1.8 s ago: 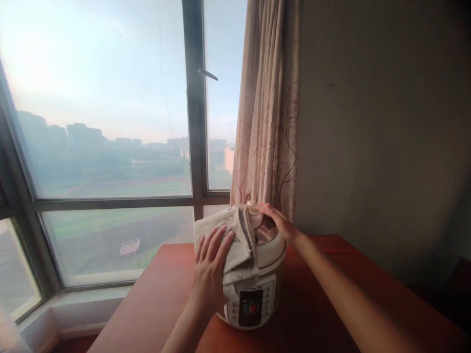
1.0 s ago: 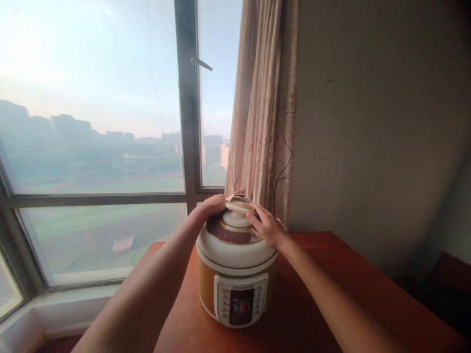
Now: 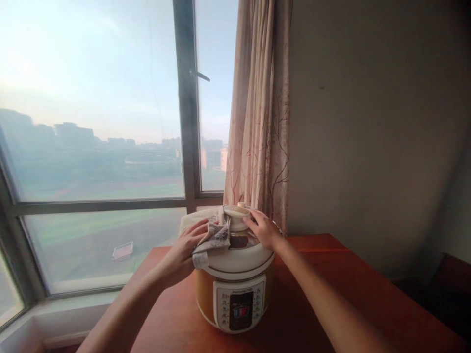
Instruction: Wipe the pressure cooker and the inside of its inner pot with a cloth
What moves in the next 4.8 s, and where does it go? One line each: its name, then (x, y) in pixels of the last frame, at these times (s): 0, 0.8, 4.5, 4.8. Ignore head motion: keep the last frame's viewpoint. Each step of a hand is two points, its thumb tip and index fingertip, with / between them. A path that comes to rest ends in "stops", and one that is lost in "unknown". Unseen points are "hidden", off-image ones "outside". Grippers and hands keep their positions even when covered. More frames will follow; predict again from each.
beige patterned cloth: (208, 235) (213, 209) (230, 203) (211, 211)
left hand: (218, 248)/(231, 232) (224, 208)/(228, 208) (229, 205)/(233, 206) (219, 214)/(225, 211)
right hand: (244, 218)/(242, 210) (245, 218)/(241, 213) (257, 223)/(266, 210) (257, 222)/(263, 211)

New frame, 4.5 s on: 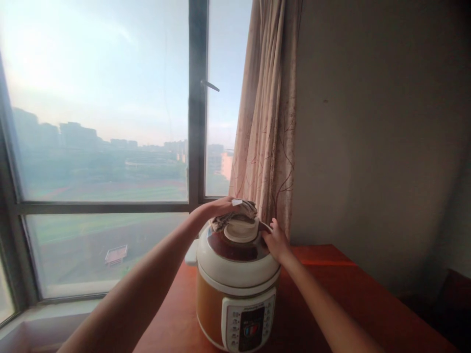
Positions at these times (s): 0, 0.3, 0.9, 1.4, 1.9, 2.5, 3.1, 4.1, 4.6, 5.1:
beige patterned cloth: (237, 210) (218, 217) (217, 250) (213, 223) (239, 211) (229, 215) (218, 220) (229, 278) (282, 253) (325, 259)
left hand: (236, 212)/(239, 213) (226, 221)/(231, 217) (225, 282)/(237, 249) (227, 217)/(233, 216) (250, 206)/(247, 212) unknown
right hand: (262, 231)/(271, 217) (262, 230)/(268, 219) (280, 232)/(272, 227) (282, 234)/(273, 227) (282, 234)/(273, 227) (281, 234)/(272, 227) (281, 234)/(272, 227) (285, 234)/(277, 229) (317, 280)/(285, 258) (345, 261)/(334, 252)

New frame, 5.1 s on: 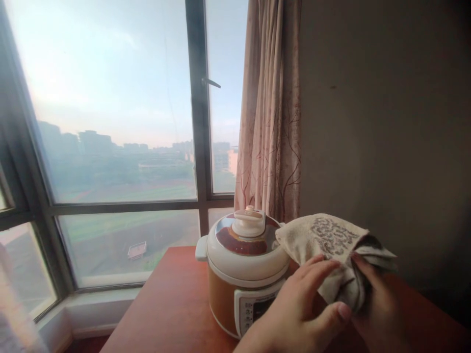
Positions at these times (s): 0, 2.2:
beige patterned cloth: (333, 251) (290, 232)
left hand: (352, 320)/(339, 266) (203, 248)/(209, 237)
right hand: (354, 252)/(343, 244) (289, 245)/(285, 234)

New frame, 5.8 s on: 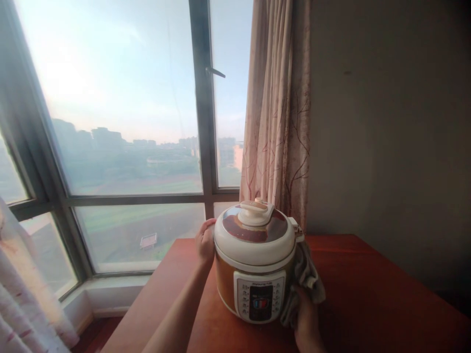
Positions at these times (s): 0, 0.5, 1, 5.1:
beige patterned cloth: (304, 277) (304, 270) (304, 264) (286, 295)
left hand: (210, 230)/(216, 223) (210, 232)/(216, 225) (210, 231)/(216, 223) (214, 221)/(219, 217)

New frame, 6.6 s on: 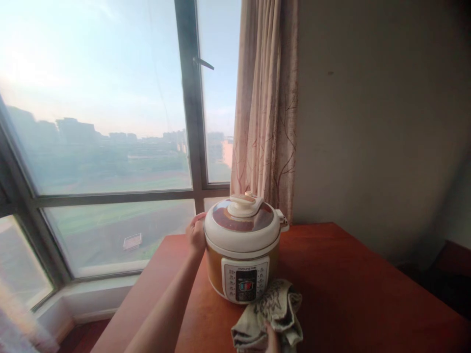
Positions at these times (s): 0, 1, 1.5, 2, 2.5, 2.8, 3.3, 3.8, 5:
beige patterned cloth: hidden hidden hidden (253, 292) (260, 251) (257, 229) (260, 310) (259, 257) (258, 303)

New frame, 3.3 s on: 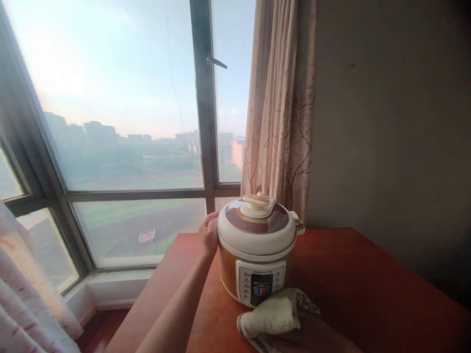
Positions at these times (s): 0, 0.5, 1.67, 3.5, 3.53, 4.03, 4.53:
beige patterned cloth: (276, 317) (274, 260) (272, 309) (278, 292) (278, 292) (280, 252) (277, 290)
right hand: (286, 343)/(264, 338) (280, 284)/(269, 262) (269, 339)/(253, 326) unknown

